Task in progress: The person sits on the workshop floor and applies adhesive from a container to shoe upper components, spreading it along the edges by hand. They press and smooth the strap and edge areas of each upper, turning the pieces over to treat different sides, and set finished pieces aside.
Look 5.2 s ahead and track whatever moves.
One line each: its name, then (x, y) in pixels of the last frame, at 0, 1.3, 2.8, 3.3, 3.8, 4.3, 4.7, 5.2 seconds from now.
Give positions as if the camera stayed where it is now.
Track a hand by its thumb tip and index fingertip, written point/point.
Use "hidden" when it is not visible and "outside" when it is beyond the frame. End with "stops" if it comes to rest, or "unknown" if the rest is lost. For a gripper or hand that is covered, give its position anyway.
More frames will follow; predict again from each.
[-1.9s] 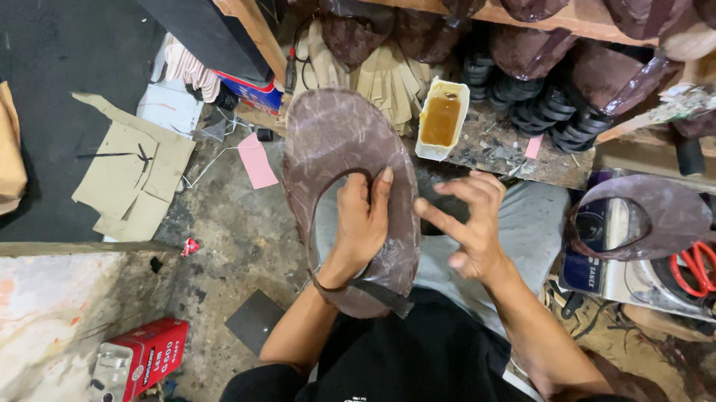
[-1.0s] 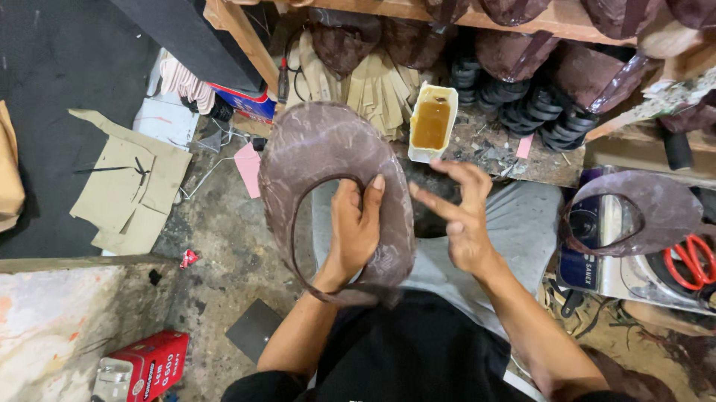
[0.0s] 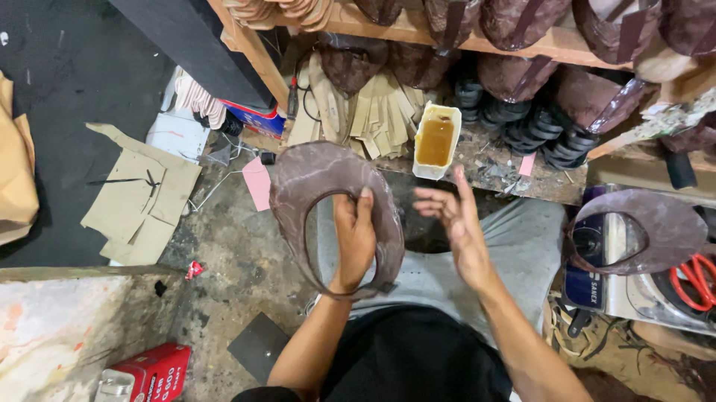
brown shoe upper: (333, 210) (289, 138) (302, 72) stops
brown shoe upper: (641, 231) (641, 231) (641, 231) (646, 233) (609, 226) (366, 266) (377, 297) (349, 248)
left hand: (368, 188)/(368, 184) (290, 176)/(296, 152) (305, 77)/(314, 83) (400, 228)/(408, 220) (457, 268)/(475, 284) (437, 267)/(431, 273) (405, 242)/(413, 237) (362, 228)/(349, 207)
right hand: (454, 229)/(457, 168) (458, 240)/(508, 207) (510, 260)/(561, 237) (571, 251)/(650, 235) (555, 274)/(641, 265) (480, 286)/(530, 237) (446, 266)/(473, 220) (388, 164)/(428, 146)

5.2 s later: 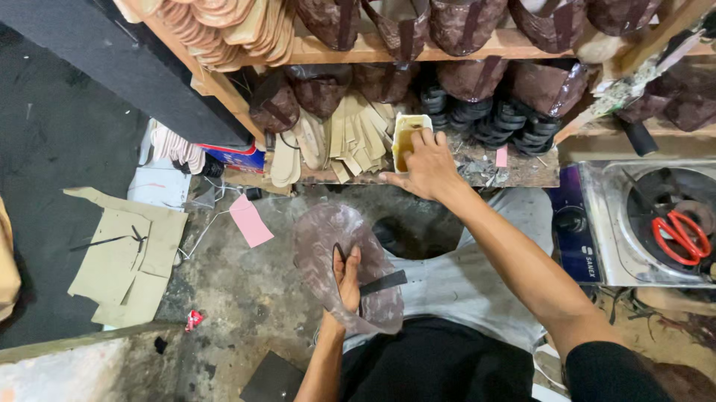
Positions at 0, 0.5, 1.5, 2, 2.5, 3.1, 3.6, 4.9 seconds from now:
brown shoe upper: (347, 266) (329, 226) (364, 231) (358, 220) (352, 235) (391, 243) (375, 298) (390, 292)
left hand: (356, 244)/(340, 226) (369, 236)/(372, 227) (372, 220)/(363, 208) (386, 230)/(392, 211) (366, 220)/(342, 201) (382, 264)/(369, 234) (391, 236)/(376, 211) (375, 224)/(366, 200)
right hand: (370, 178)/(405, 154) (425, 180)/(425, 181) (455, 258)/(409, 230) (441, 252)/(404, 208) (441, 270)/(404, 241) (376, 176)/(410, 159) (474, 216)/(410, 210) (435, 245)/(407, 214)

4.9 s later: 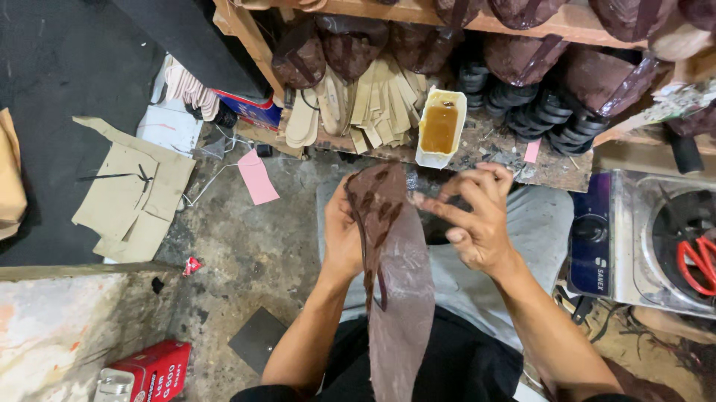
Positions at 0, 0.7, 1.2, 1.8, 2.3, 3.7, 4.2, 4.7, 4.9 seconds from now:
brown shoe upper: (394, 274) (379, 266) (323, 282) (383, 258) (375, 250) (363, 235) (358, 236) (346, 228) (340, 258)
left hand: (389, 203)/(384, 176) (353, 194)/(360, 169) (347, 199)/(352, 184) (373, 188)/(371, 171) (360, 184)/(353, 162) (400, 207)/(405, 213) (390, 204)/(399, 203) (371, 189)/(381, 184) (387, 239)/(375, 186)
right hand: (451, 235)/(424, 197) (429, 164)/(424, 144) (405, 147)/(442, 143) (492, 236)/(419, 219) (478, 243)/(416, 232) (446, 211)/(438, 183) (453, 216)/(428, 194) (448, 211)/(418, 207) (445, 171)/(437, 142)

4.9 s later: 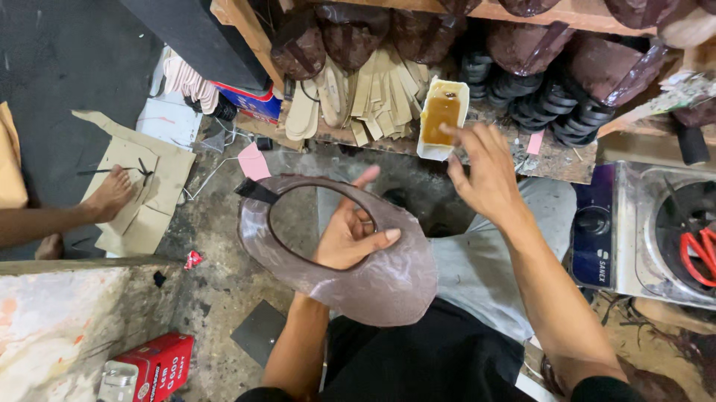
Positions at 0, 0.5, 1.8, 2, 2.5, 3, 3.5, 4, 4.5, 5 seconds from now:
brown shoe upper: (341, 251) (330, 231) (349, 221) (329, 234) (341, 220) (346, 222) (329, 231) (325, 235) (337, 246) (350, 243)
left hand: (389, 232)/(377, 179) (370, 211)/(375, 204) (377, 195)/(388, 190) (357, 189)/(365, 182) (387, 208)/(402, 199) (385, 211)/(400, 200) (364, 198)/(378, 189) (350, 193)/(358, 179) (372, 212)/(376, 193) (390, 212)/(396, 195)
right hand: (447, 163)/(439, 134) (417, 135)/(449, 131) (505, 185)/(429, 199) (457, 195)/(427, 185) (490, 189)/(419, 178) (494, 194)/(423, 176) (472, 208)/(420, 178) (452, 214)/(414, 175) (396, 146)/(433, 129) (506, 178)/(432, 173)

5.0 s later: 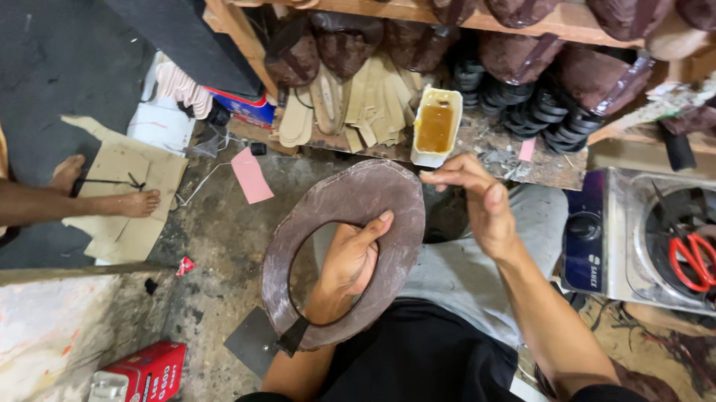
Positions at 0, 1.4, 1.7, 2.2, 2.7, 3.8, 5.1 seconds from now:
brown shoe upper: (345, 250) (364, 234) (359, 231) (353, 218) (335, 212) (365, 205) (417, 178)
left hand: (385, 219)/(390, 202) (404, 217)/(405, 223) (406, 210)/(388, 236) (382, 199)/(366, 216) (375, 219)/(370, 193) (386, 199)/(376, 199) (382, 213)/(374, 181)
right hand: (498, 187)/(426, 180) (437, 208)/(436, 170) (441, 213)/(425, 187) (439, 220)/(412, 203) (394, 156)/(436, 153) (465, 249)/(419, 209) (453, 243)/(532, 203)

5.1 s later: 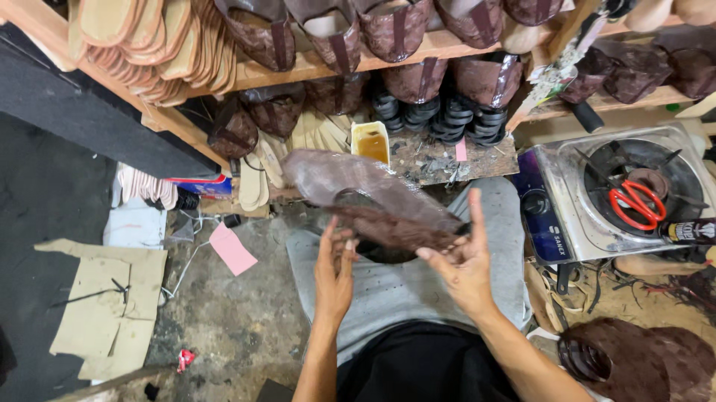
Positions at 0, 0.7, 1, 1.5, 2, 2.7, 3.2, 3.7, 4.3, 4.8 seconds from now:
brown shoe upper: (375, 203) (487, 188) (502, 193) (558, 210) (617, 193) (581, 177) stops
dark bottle with blue cap: (690, 231) (690, 231) (690, 231) (690, 231) (690, 231) (690, 231) (714, 236) outside (524, 140) (523, 142)
left hand: (351, 245)/(336, 218) (335, 246)/(295, 230) (341, 242)/(304, 223) (339, 240)/(301, 221) (331, 244)/(295, 229) (328, 247)/(293, 232) stops
right hand: (425, 253)/(480, 195) (496, 247)/(585, 223) (509, 253)/(604, 238) (546, 265)/(646, 272) (593, 228)/(705, 243) (604, 228)/outside (702, 217)/outside (685, 206)/outside (499, 127)/(604, 76) (497, 134)/(608, 93)

